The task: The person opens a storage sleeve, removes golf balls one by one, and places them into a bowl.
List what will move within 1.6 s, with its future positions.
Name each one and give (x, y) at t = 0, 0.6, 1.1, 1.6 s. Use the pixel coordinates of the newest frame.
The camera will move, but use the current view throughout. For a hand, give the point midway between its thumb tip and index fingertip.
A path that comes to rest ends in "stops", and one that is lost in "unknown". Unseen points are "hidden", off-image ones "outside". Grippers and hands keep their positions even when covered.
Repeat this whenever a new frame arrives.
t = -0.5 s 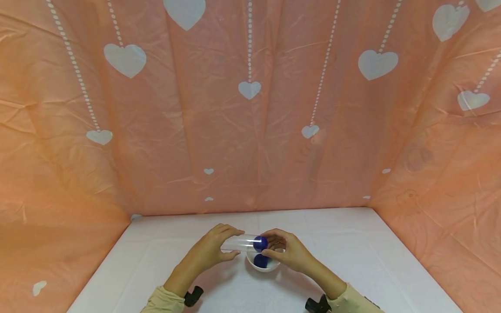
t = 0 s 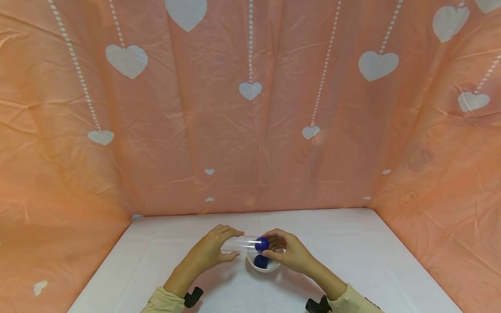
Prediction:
blue golf ball: (262, 244) (264, 242) (270, 243) (273, 247)
right hand: (259, 248) (262, 245) (267, 245) (270, 249)

